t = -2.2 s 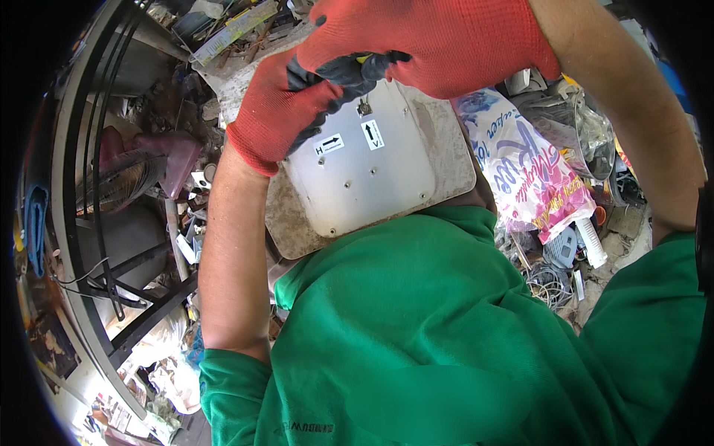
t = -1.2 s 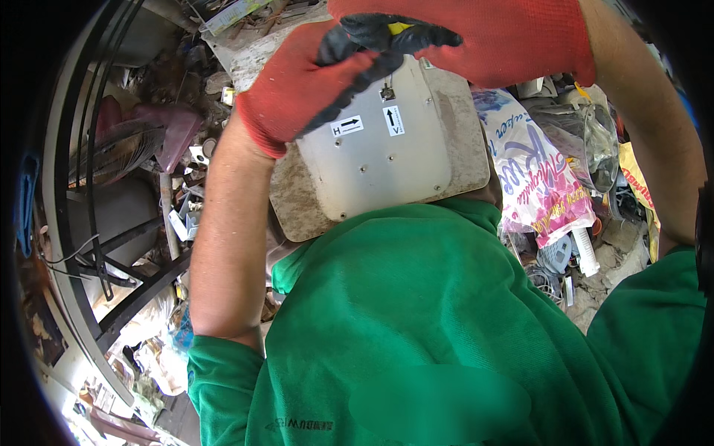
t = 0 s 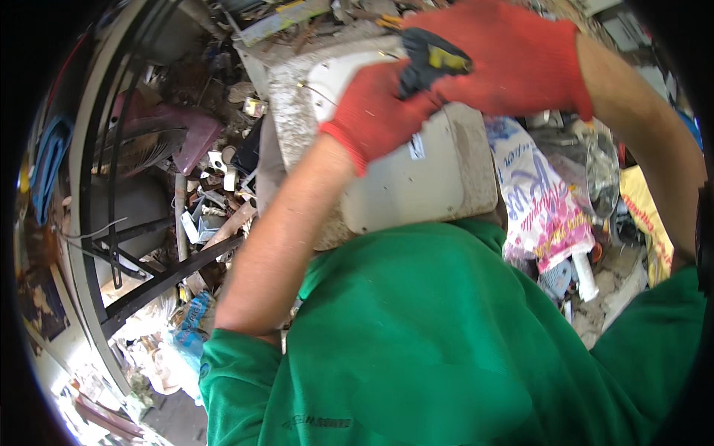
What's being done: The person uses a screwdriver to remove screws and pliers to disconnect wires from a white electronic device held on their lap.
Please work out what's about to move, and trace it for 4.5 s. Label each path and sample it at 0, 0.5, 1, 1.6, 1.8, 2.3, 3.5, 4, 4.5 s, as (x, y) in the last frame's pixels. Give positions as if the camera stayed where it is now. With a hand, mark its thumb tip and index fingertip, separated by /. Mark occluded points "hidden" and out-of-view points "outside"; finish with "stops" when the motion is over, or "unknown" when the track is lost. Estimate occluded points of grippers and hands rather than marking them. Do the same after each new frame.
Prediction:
yellow and black screwdriver: (444, 59) (492, 96) (471, 102) (474, 98) (502, 106) (492, 96) (516, 107) (511, 92) (492, 94)
left hand: (446, 99)/(430, 99) (417, 106)/(434, 88) (410, 101)/(439, 89) (455, 116)/(460, 109) (471, 122)/(472, 116) (476, 122)/(476, 113) (487, 134)/(478, 127) (474, 127)/(468, 120) (476, 125)/(468, 119)
right hand: (462, 88)/(442, 66) (493, 93)/(505, 101) (490, 101)/(475, 86) (476, 89)/(471, 84) (512, 98)/(517, 108) (522, 105)/(505, 92) (522, 102)/(523, 94) (516, 94)/(514, 101) (526, 104)/(499, 88)

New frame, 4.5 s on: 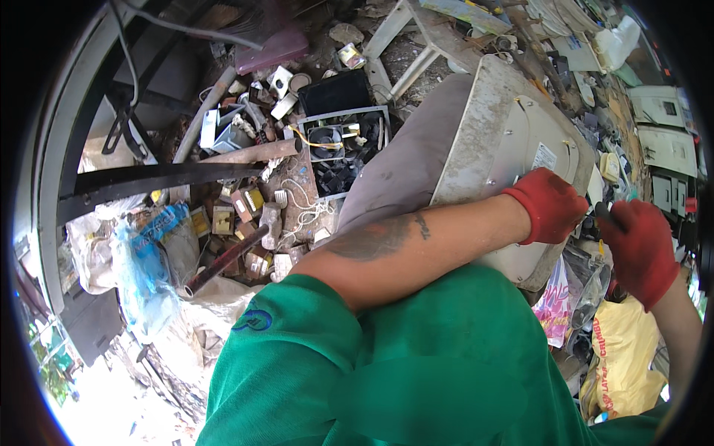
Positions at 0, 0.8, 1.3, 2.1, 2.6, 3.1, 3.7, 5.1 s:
yellow and black screwdriver: (597, 215) (609, 218) (610, 201) (606, 206) (617, 211) (612, 212) (608, 212) (595, 187)
left hand: (567, 223)/(563, 214) (571, 219)/(560, 210) (582, 209)/(581, 199) (591, 218)/(592, 203) (596, 219)/(600, 214) (589, 217)/(583, 204) (576, 218)/(578, 203) (561, 200)/(558, 181)
right hand: (615, 240)/(609, 220) (628, 246)/(631, 202) (614, 229)/(613, 184) (613, 232)/(615, 206) (612, 231)/(615, 204) (613, 230)/(608, 206) (620, 240)/(624, 213) (597, 211)/(625, 170)

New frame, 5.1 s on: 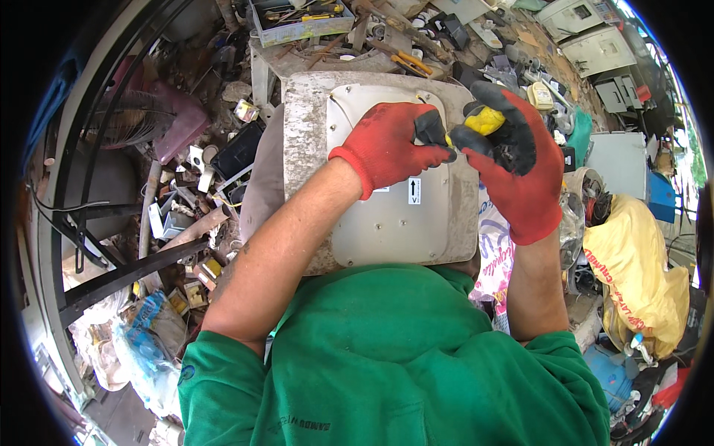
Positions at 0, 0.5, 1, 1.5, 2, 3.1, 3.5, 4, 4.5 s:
yellow and black screwdriver: (469, 127) (490, 146) (519, 159) (518, 172) (515, 175) (486, 138) (445, 112) (442, 117) (444, 163)
left hand: (441, 161)/(432, 143) (416, 176)/(421, 148) (423, 169)/(423, 157) (409, 154)/(403, 147) (340, 119)/(325, 113) (261, 131)/(276, 77) (401, 152)/(416, 142) (402, 151)/(416, 141) (408, 175)/(429, 157)
right hand: (476, 152)/(487, 88) (511, 170)/(515, 112) (540, 176)/(552, 129) (536, 189)/(549, 144) (528, 192)/(541, 150) (494, 154)/(512, 97) (461, 132)/(465, 68) (460, 137)/(459, 77) (462, 164)/(474, 163)

